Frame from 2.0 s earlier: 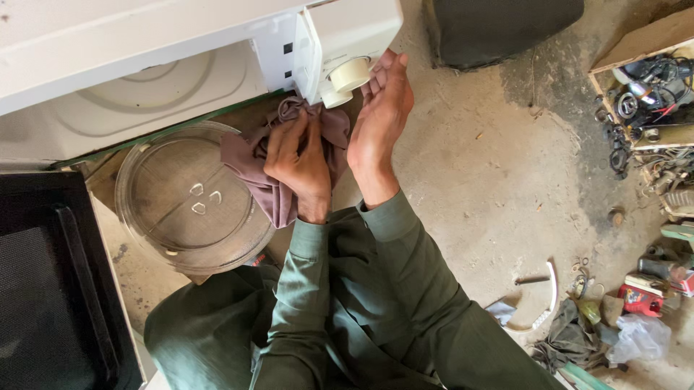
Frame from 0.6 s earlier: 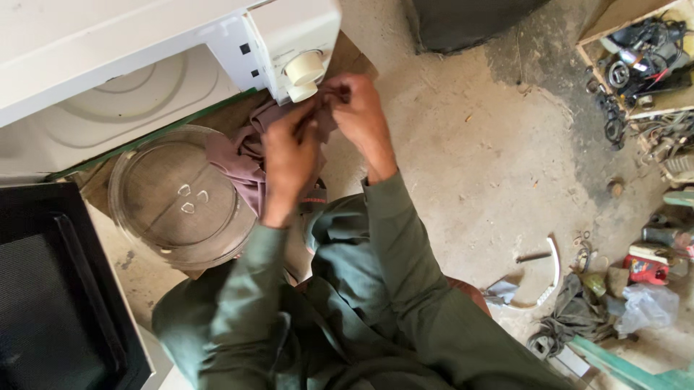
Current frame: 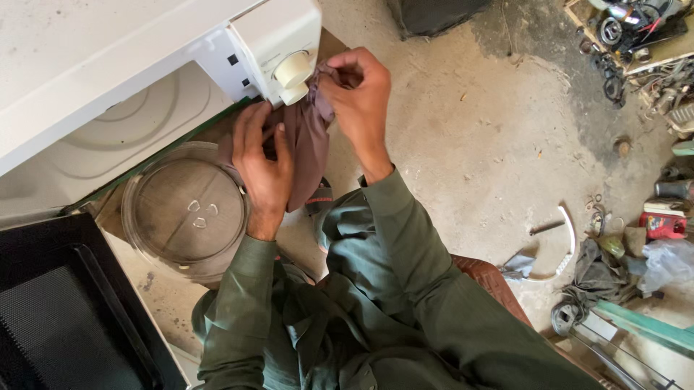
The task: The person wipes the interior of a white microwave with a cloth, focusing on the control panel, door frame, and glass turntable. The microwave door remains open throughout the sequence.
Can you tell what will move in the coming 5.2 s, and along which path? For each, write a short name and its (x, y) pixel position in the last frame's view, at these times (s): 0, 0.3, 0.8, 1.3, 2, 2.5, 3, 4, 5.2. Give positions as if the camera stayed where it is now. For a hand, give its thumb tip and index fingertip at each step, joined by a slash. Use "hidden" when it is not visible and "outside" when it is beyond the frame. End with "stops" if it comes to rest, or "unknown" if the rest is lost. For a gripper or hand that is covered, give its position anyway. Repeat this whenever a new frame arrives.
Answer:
mauve cleaning cloth: (305, 139) (301, 139) (295, 145) (307, 127) (308, 138) (296, 135) (347, 40) (326, 89) (272, 137)
left hand: (277, 126)/(266, 103) (275, 129)/(267, 104) (275, 134)/(269, 107) (275, 134)/(271, 106) (328, 165)/(291, 122) (276, 145)/(267, 125) (287, 139)/(269, 106) (265, 155)/(261, 98) (248, 134)/(238, 106)
right hand: (323, 75)/(330, 66) (324, 77)/(333, 62) (304, 87)/(316, 77) (319, 67)/(322, 55) (311, 105)/(314, 74) (303, 111)/(311, 126) (346, 53)/(355, 10) (319, 79)/(316, 52) (280, 110)/(267, 127)

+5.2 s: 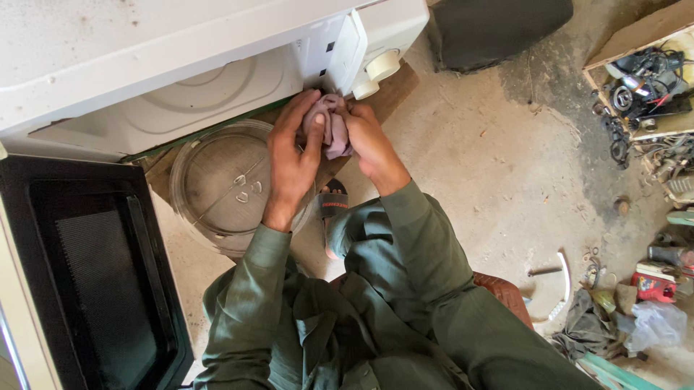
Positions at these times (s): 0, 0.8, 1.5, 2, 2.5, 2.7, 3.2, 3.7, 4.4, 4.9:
mauve cleaning cloth: (331, 125) (338, 51) (357, 47) (345, 81) (336, 108) (334, 81) (332, 89) (340, 47) (204, 72) (60, 123)
left hand: (318, 116)/(315, 89) (356, 87)/(353, 51) (365, 74)/(351, 48) (342, 98)/(342, 77) (329, 118)/(330, 100) (336, 94)/(337, 78) (331, 107)/(329, 84) (357, 61)/(347, 29) (221, 69)/(191, 64) (62, 117)/(6, 98)
right hand: (338, 102)/(322, 116) (366, 93)/(379, 59) (359, 83)/(370, 57) (358, 90)/(375, 49) (367, 100)/(375, 50) (367, 103)/(371, 49) (365, 102)/(371, 51) (365, 72)/(371, 45) (365, 97)/(380, 53) (364, 104)/(383, 54)

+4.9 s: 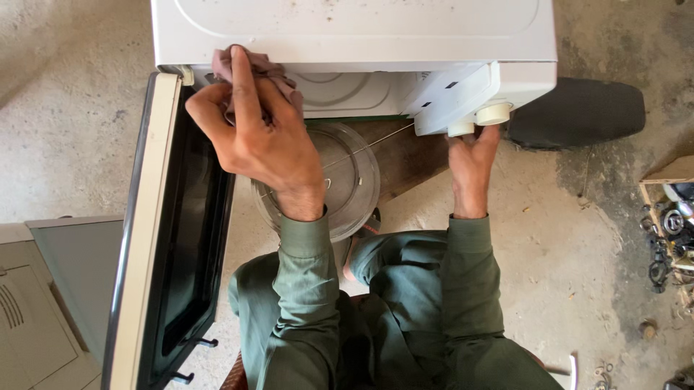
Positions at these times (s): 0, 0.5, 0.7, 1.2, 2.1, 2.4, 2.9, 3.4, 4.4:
mauve cleaning cloth: (255, 78) (417, 68) (392, 70) (246, 75) (372, 144) (359, 100) (273, 91) (316, 92) (312, 91)
left hand: (253, 74)/(238, 50) (444, 84)/(455, 47) (418, 79)/(417, 50) (252, 68)/(230, 45) (322, 128)/(328, 116) (296, 133)/(299, 126) (296, 132)/(294, 118) (288, 127)/(292, 122) (289, 128)/(294, 122)
right hand: (450, 135)/(482, 98) (448, 125)/(469, 99) (449, 125)/(473, 98) (449, 130)/(474, 98) (387, 135)/(389, 111) (370, 128)/(366, 84) (283, 103)/(272, 94) (324, 113)/(305, 94) (317, 102)/(303, 95)

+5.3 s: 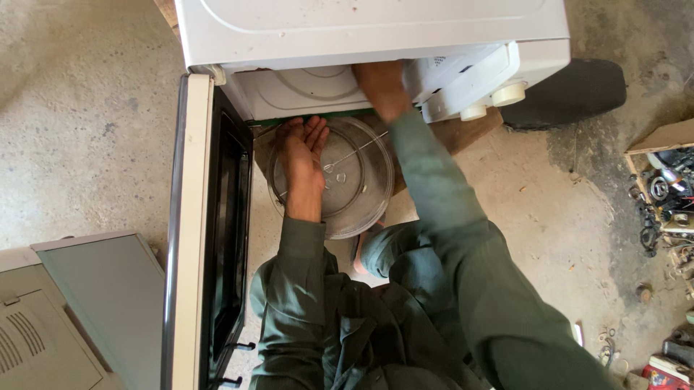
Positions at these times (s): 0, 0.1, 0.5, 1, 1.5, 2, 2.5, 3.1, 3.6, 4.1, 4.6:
mauve cleaning cloth: (340, 78) (342, 77) hidden hidden hidden hidden (257, 71) (276, 85) (251, 79) (404, 73) (271, 82)
right hand: (355, 63)/(353, 57) (346, 76)/(343, 69) (352, 56)/(346, 48) (358, 55)/(357, 49) (365, 68)/(367, 63) (357, 72)/(358, 70) (268, 71)/(267, 67) (292, 106)/(266, 89) (265, 73)/(254, 59) (417, 74)/(424, 48) (295, 76)/(289, 55)

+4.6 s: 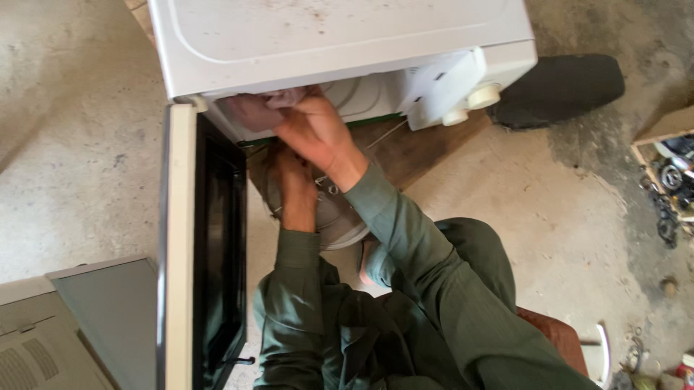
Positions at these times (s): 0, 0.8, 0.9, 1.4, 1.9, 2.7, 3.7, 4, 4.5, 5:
mauve cleaning cloth: (264, 106) (261, 106) (297, 96) (289, 106) (388, 87) (374, 81) (360, 133) (386, 89) (415, 80) (386, 79)
left hand: (283, 140)/(287, 131) (288, 138)/(288, 128) (287, 141)/(288, 133) (287, 139)/(289, 129) (290, 144)/(290, 136) (288, 144)/(286, 134) (360, 129)/(358, 109) (383, 104)/(343, 63) (419, 71)/(411, 88) (383, 86)/(375, 67)
right hand: (285, 99)/(278, 80) (277, 100)/(266, 80) (307, 88)/(302, 69) (296, 105)/(295, 83) (391, 86)/(392, 69) (383, 76)/(388, 75) (429, 122)/(422, 113) (529, 97)/(533, 70) (521, 100)/(519, 69) (517, 95)/(518, 66)

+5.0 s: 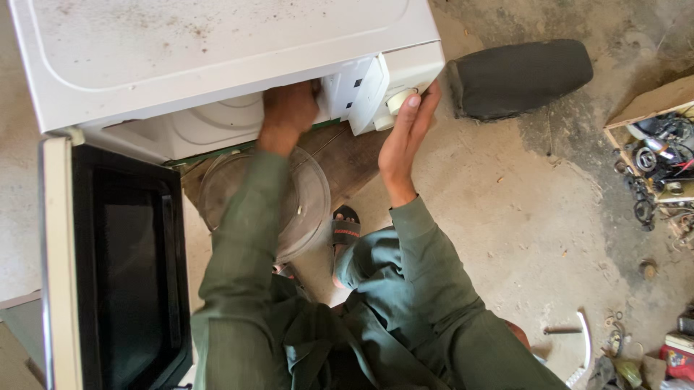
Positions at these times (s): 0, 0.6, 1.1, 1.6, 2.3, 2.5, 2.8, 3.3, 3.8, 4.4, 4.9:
mauve cleaning cloth: (316, 87) (308, 91) (301, 94) (300, 104) (299, 118) (300, 107) (311, 88) (308, 90) (304, 92) stops
left hand: (311, 93)/(304, 74) (274, 44)/(268, 33) (294, 105)/(295, 98) (290, 57)/(286, 45) (292, 131)/(288, 116) (295, 121)/(294, 110) (313, 86)/(304, 64) (300, 93)/(298, 86) (285, 102)/(292, 89) (286, 115)/(291, 103) (287, 117)/(292, 105)
right hand: (416, 100)/(423, 70) (414, 99)/(421, 72) (412, 99)/(419, 73) (411, 98)/(418, 76) (412, 97)/(417, 77) (411, 96)/(417, 75) (410, 96)/(415, 78) stops

